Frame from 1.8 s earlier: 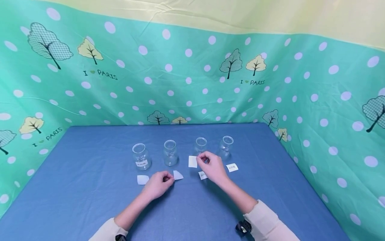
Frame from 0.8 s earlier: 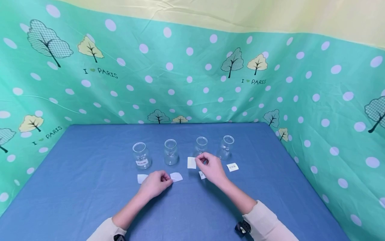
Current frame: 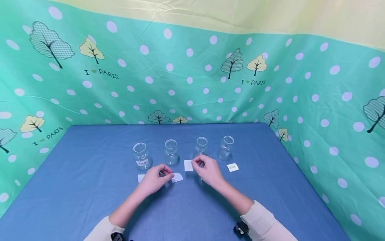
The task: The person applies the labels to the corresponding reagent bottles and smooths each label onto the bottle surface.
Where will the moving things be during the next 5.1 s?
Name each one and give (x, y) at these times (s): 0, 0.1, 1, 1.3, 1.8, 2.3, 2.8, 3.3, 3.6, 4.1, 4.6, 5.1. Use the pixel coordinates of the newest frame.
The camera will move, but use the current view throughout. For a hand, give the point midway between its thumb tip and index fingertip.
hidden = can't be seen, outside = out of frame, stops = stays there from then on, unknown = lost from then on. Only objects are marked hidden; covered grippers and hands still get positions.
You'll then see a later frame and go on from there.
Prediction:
white printed label: (189, 165) (188, 166) (181, 169) (180, 169) (181, 167) (179, 167) (180, 166) (177, 166) (175, 164) (173, 162) stops
left hand: (170, 176) (171, 175) (176, 170) (175, 169) (173, 170) (171, 168) (172, 168) (169, 169) (167, 167) (165, 165) stops
right hand: (190, 164) (189, 165) (181, 172) (179, 174) (178, 175) (183, 168) (183, 167) (180, 167) (178, 165) (176, 162) (175, 160) (174, 159)

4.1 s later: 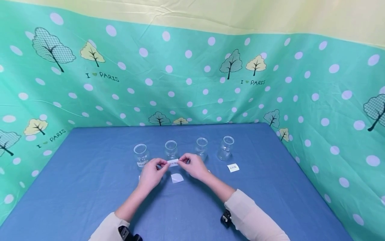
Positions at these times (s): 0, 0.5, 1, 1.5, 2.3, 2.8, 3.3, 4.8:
left hand: (165, 165) (165, 164) (164, 163) (164, 162) (164, 156) (164, 157) (164, 156) (162, 158)
right hand: (176, 163) (175, 161) (174, 160) (174, 160) (173, 154) stops

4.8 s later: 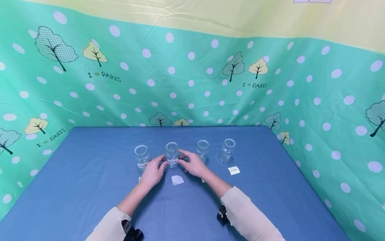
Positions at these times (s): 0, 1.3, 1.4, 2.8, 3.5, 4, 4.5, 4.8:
white printed label: hidden (206, 178) (206, 178) (206, 177) (205, 171) stops
left hand: (163, 159) (192, 174) (195, 176) (201, 179) (199, 175) stops
right hand: (175, 156) (199, 172) (201, 173) (206, 179) (205, 174) (202, 172) stops

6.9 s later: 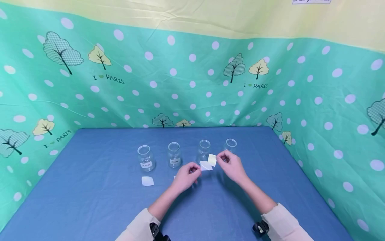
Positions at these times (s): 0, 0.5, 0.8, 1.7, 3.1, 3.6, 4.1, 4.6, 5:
white printed label: (212, 160) (215, 159) (215, 159) (214, 160) (211, 162) (210, 162) (207, 163) (204, 162) (203, 160)
curled white backing paper: (205, 166) (209, 169) (211, 169) (206, 174) (204, 177) stops
left hand: (199, 172) (203, 174) (206, 174) (201, 179) (196, 178) (198, 169) (201, 166) (199, 161) (198, 162)
right hand: (214, 159) (218, 158) (218, 158) (217, 160) (214, 161) (212, 161) (208, 162) (203, 166) (201, 168)

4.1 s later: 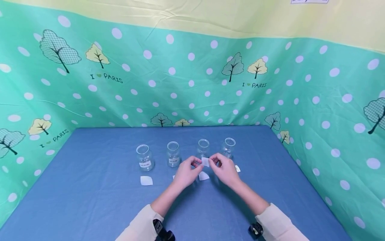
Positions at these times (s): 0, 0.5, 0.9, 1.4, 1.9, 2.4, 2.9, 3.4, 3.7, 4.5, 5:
right hand: (207, 162) (202, 165) (200, 167) (200, 167) (201, 167) (206, 161) (206, 162) (207, 163) (207, 163) (207, 161) (207, 160)

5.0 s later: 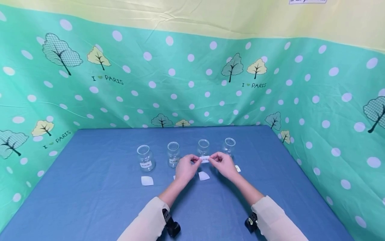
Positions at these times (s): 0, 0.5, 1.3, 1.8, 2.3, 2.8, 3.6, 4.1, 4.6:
left hand: (198, 161) (199, 160) (198, 160) (198, 160) (195, 155) stops
right hand: (207, 160) (207, 159) (207, 158) (207, 157) (206, 153) stops

